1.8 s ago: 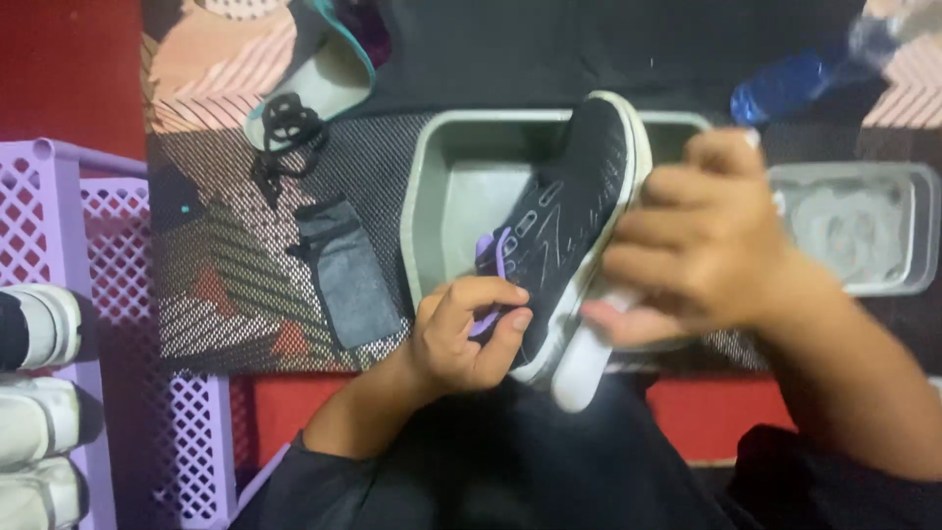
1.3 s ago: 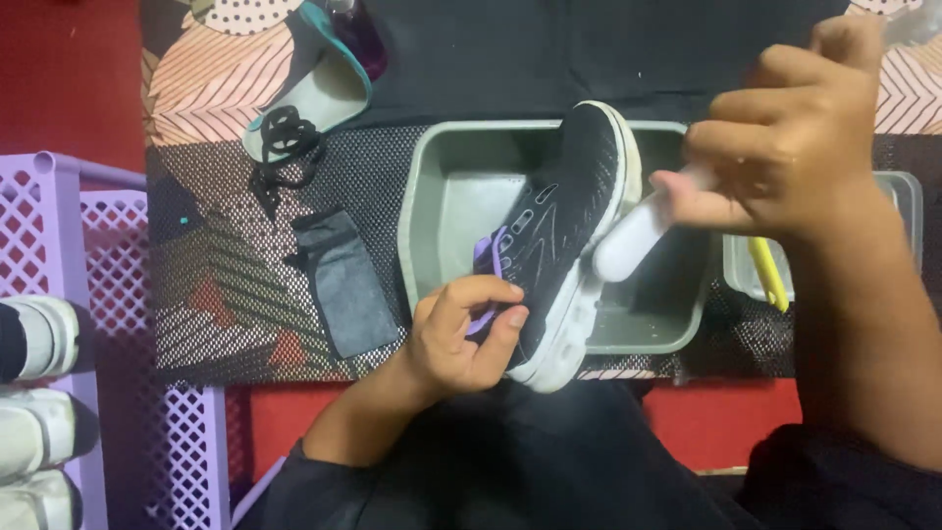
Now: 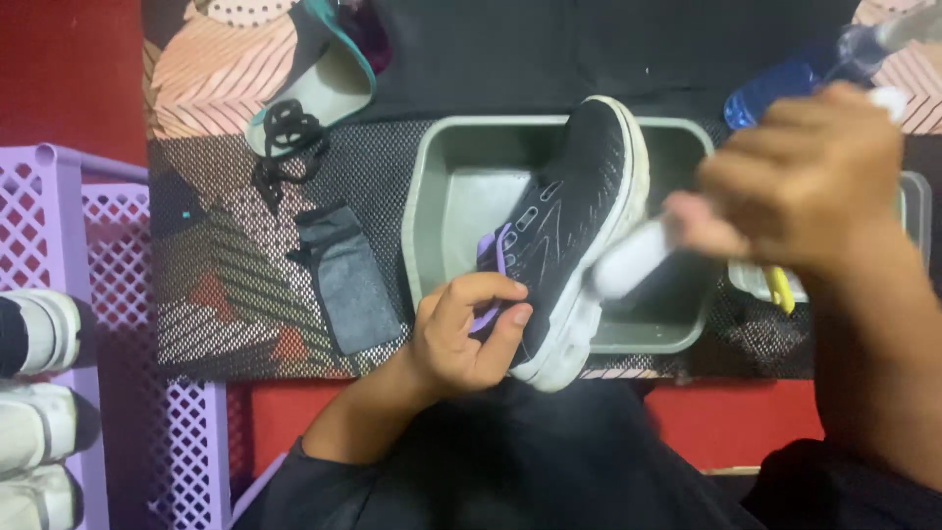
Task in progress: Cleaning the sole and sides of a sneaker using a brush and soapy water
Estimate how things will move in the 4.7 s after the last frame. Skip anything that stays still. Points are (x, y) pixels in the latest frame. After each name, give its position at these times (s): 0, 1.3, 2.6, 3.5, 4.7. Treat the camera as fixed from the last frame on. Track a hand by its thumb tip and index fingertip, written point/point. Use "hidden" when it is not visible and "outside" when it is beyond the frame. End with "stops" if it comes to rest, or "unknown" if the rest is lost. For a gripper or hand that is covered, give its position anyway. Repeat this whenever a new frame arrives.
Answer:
white scrub brush: (677, 231) (654, 265) (663, 253) (634, 301) (690, 220)
left hand: (522, 308)/(513, 288) (518, 308)/(510, 288) (501, 314)/(528, 308) stops
right hand: (660, 197)/(732, 195) (637, 239)/(704, 228) (657, 220)/(722, 226) (620, 286)/(671, 266) (691, 170)/(748, 195)

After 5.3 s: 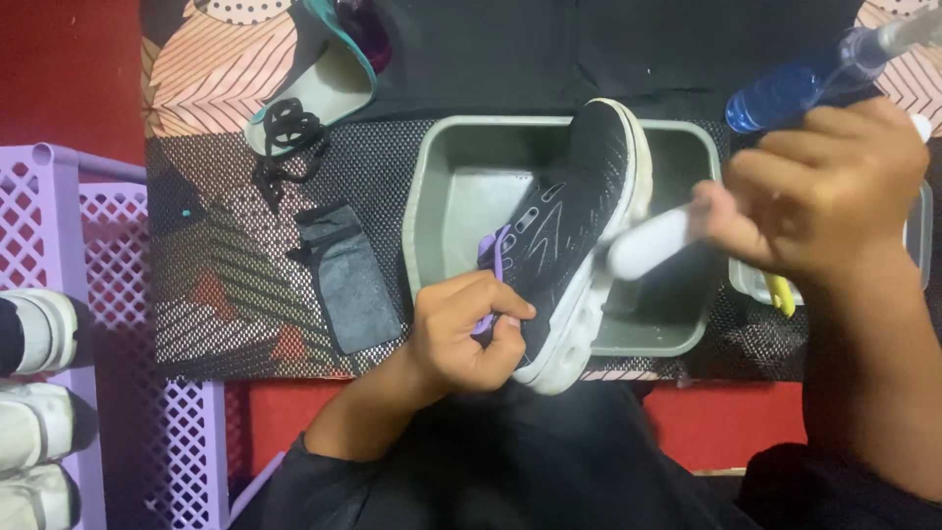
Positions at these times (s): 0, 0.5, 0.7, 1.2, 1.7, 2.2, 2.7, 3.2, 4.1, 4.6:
white scrub brush: (698, 219) (638, 306) (698, 224) (644, 302) (682, 246) (680, 258) (663, 278) (717, 213) (672, 287) (715, 228)
right hand: (695, 172)/(757, 199) (619, 281)/(680, 280) (699, 180)/(740, 205) (637, 282)/(687, 278) (694, 199)/(740, 236) (685, 209)/(736, 237) (667, 238)/(725, 264) (744, 174)/(796, 231) (677, 247)/(725, 275) (744, 189)/(768, 233)

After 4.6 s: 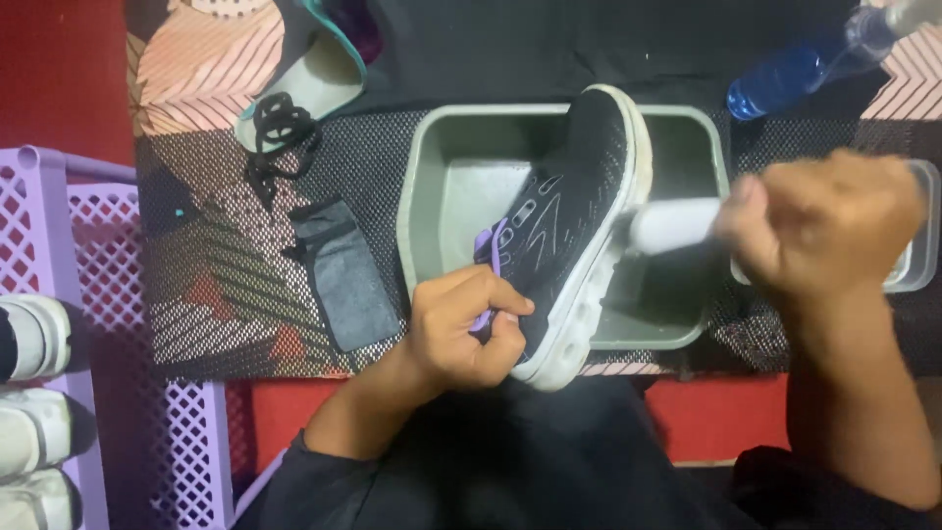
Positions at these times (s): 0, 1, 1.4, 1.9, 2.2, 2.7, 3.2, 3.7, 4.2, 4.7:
black sneaker with white sole: (571, 234) (572, 233) (571, 232) (571, 235) (571, 234) (571, 238) (569, 237) (566, 243) (569, 240) (548, 134)
white scrub brush: (718, 218) (639, 314) (669, 273) (644, 304) (652, 292) (735, 189) (712, 239) (728, 267) (713, 261) (710, 265)
left hand: (499, 310)/(520, 308) (496, 309)/(520, 307) (497, 308)/(520, 305) (495, 311)/(519, 308) (496, 310)/(519, 307) (496, 308)/(520, 308) (497, 310)/(520, 307) (500, 307)/(510, 235) (528, 304)/(546, 246) (514, 252)/(521, 256)
right hand: (748, 178)/(773, 222) (631, 284)/(688, 295) (674, 229)/(731, 256) (637, 277)/(699, 274) (652, 252)/(705, 264) (770, 141)/(809, 208) (750, 194)/(780, 253) (703, 295)/(749, 261) (710, 292)/(745, 249) (702, 292)/(739, 256)

